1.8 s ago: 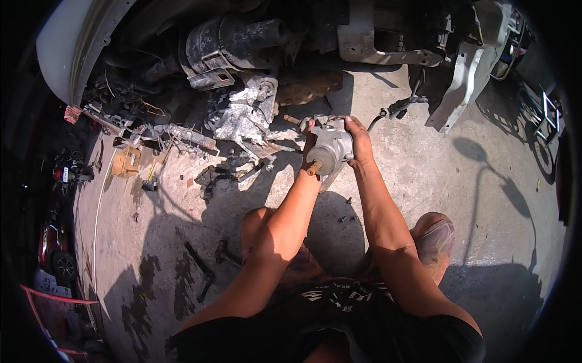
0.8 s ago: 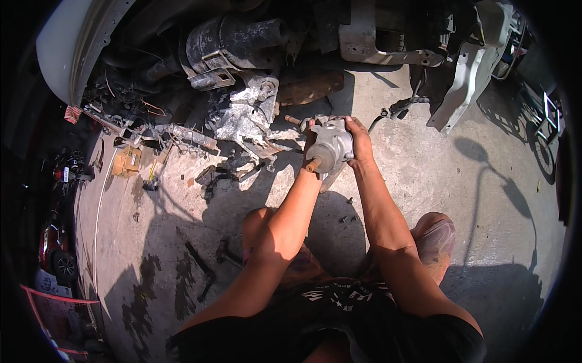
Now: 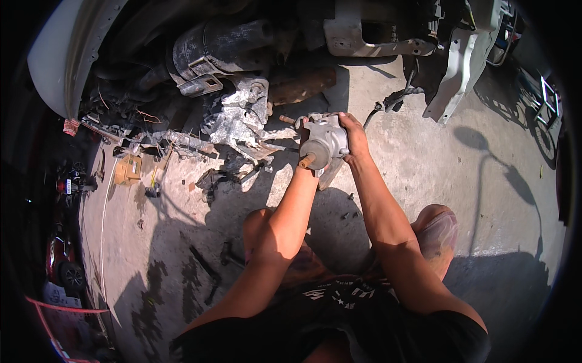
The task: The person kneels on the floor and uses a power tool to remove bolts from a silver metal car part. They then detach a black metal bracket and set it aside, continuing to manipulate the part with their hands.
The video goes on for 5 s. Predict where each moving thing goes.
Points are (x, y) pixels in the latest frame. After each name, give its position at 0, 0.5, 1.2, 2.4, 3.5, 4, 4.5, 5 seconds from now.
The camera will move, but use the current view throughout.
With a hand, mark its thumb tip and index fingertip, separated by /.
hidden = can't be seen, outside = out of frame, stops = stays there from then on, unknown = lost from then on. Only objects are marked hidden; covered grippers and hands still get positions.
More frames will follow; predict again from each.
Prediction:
silver steering gearbox with rusty shafts: (325, 142) (324, 141) (324, 141) (332, 239) (221, 247) (231, 254) (225, 255) (229, 250)
left hand: (301, 116)/(327, 113) (304, 118)/(322, 114) (303, 118)/(321, 114) (313, 234)/(319, 239) (225, 237)/(211, 231) (237, 245)/(228, 240) (226, 246)/(218, 245) (215, 300)/(211, 297)
right hand: (341, 113)/(333, 116) (341, 112)/(335, 117) (340, 113)/(334, 116) (321, 108)/(312, 110) (270, 251)/(268, 246) (272, 238)/(269, 232) (256, 227)/(257, 221) (258, 235)/(257, 232)

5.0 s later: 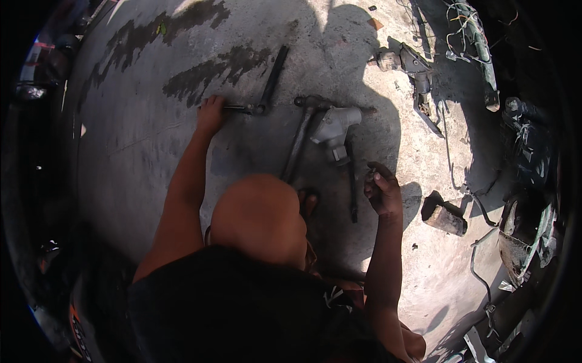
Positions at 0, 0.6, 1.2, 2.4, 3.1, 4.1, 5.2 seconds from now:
black steering shaft with universal joint: (265, 100) (262, 100) (370, 63) (390, 130) (388, 149) (380, 152) (376, 147)
small dark bolt: (371, 174) (397, 156) (430, 136) (424, 111) (421, 134) (409, 137) (411, 132)
left hand: (223, 112)/(223, 103) (245, 110)/(243, 96) outside (419, 67)/(415, 96) (426, 124)/(420, 131) (418, 130)/(424, 131) (418, 123)/(415, 136)
right hand: (376, 174)/(372, 162) (383, 149)/(383, 145) (431, 139)/(429, 126) (433, 121)/(430, 111) (431, 139)/(409, 144) (410, 144)/(400, 148) (405, 143)/(395, 151)

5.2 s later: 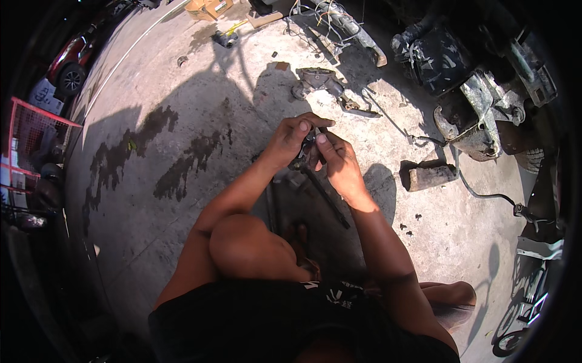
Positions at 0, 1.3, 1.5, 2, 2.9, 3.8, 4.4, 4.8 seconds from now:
flat black metal bracket: (224, 39) (224, 39) (224, 39) hidden hidden (225, 41) (229, 63) (333, 121)
black steering shaft with universal joint: (300, 159) (299, 164) (301, 161) (223, 112) (282, 129) (288, 132) stops
left hand: (305, 124)/(328, 133) (307, 133)/(329, 131) (303, 126)/(327, 121) (235, 32)/(239, 51) (244, 72)/(234, 74) (221, 40)/(222, 45) (187, 38)/(194, 44) (309, 104)/(298, 98)
right hand: (313, 142)/(315, 152) (322, 137)/(312, 157) (322, 127)/(309, 151) (335, 128)/(336, 111) (314, 135)/(305, 117) (281, 130)/(280, 114) (253, 105)/(264, 100) (345, 127)/(331, 117)

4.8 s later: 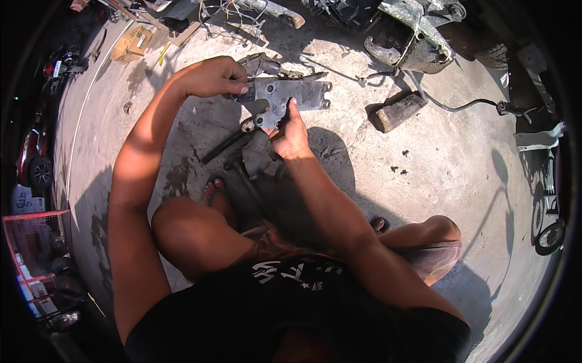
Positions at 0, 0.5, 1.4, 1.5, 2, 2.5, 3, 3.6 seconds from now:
silver steering gearbox with rusty shafts: (260, 156) (260, 156) (260, 156) (257, 156) (261, 158) (212, 152) (275, 162) (269, 177)
flat black metal bracket: (284, 98) (343, 113) (321, 119) (323, 125) (331, 135) (323, 125) (339, 130) (334, 123)
left hand: (246, 94)/(235, 92) (302, 117)/(293, 108) (256, 149)/(239, 141) (263, 144)/(245, 137) (258, 138)/(245, 133) (193, 113)/(214, 102) (262, 117)/(288, 116) (274, 123)/(299, 120)
right hand: (294, 98)/(278, 95) (348, 109)/(346, 122) (326, 125)/(321, 123) (329, 125)/(327, 124) (338, 127)/(329, 131) (332, 103)/(322, 107) (344, 104)/(349, 110) (343, 97)/(356, 110)

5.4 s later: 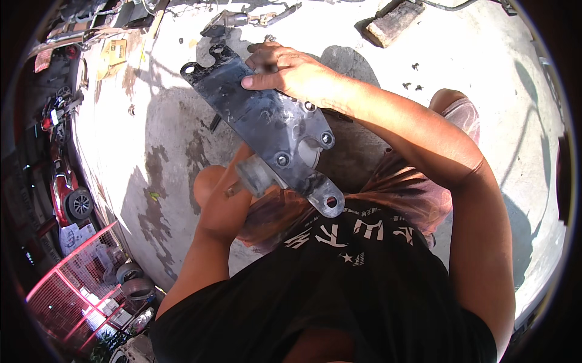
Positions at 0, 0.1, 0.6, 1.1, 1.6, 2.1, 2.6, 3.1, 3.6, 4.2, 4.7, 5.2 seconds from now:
silver steering gearbox with rusty shafts: (268, 171) (268, 172) (266, 174) (266, 177) (266, 175) (269, 174) (271, 173) (272, 170) (286, 150) (258, 117) (227, 126) (434, 81)
flat black metal bracket: (262, 120) (262, 121) (259, 119) (256, 120) (258, 122) (260, 118) (260, 118) (263, 120) (229, 112) (178, 91) (163, 98) (461, 9)
left hand: (272, 90)/(296, 84) (273, 91)/(297, 86) (280, 95)/(304, 91) (277, 93)/(302, 90) (273, 91)/(298, 89) (276, 86)/(300, 84) (274, 84)/(299, 83) (268, 92)/(296, 90) (233, 75)/(264, 65) (202, 69)/(231, 56) (178, 77)/(209, 58) (326, 29)/(357, 21)
right hand: (243, 88)/(247, 69) (245, 88)/(250, 71) (238, 79)/(245, 71) (236, 84)/(239, 66) (236, 85)/(242, 70) (240, 81)/(244, 72) (240, 79)/(243, 72) (243, 87)/(253, 66) (221, 92)/(226, 80) (172, 88)/(181, 79) (248, 132)/(189, 76) (491, 130)/(462, 2)

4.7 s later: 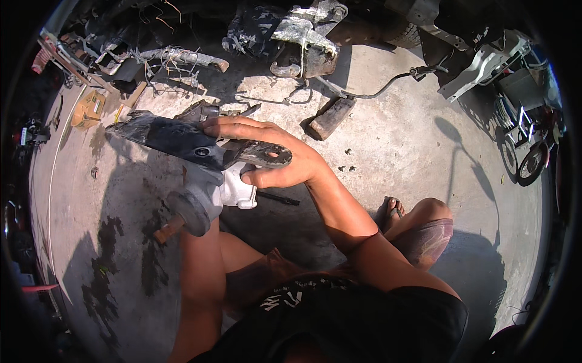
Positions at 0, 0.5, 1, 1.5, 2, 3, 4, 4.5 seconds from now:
silver steering gearbox with rusty shafts: (214, 189) (354, 145) (414, 110) (391, 101) (384, 92) (382, 103) (359, 90) (340, 86)
flat black metal bracket: (191, 143) (365, 97) (393, 66) (370, 66) (357, 67) (347, 71) (344, 59) (325, 58)
left hand: (171, 146)/(196, 138) (293, 121)/(309, 118) (400, 85)/(399, 89) (368, 82)/(377, 79) (356, 86)/(362, 79) (360, 95)/(361, 93) (340, 76)/(348, 75) (324, 77)/(333, 74)
right hand: (244, 182)/(215, 134) (398, 159)/(368, 92) (433, 112)/(412, 95) (407, 93)/(388, 83) (397, 80)/(379, 76) (396, 97)/(377, 86) (395, 58)/(370, 58) (373, 56)/(350, 59)

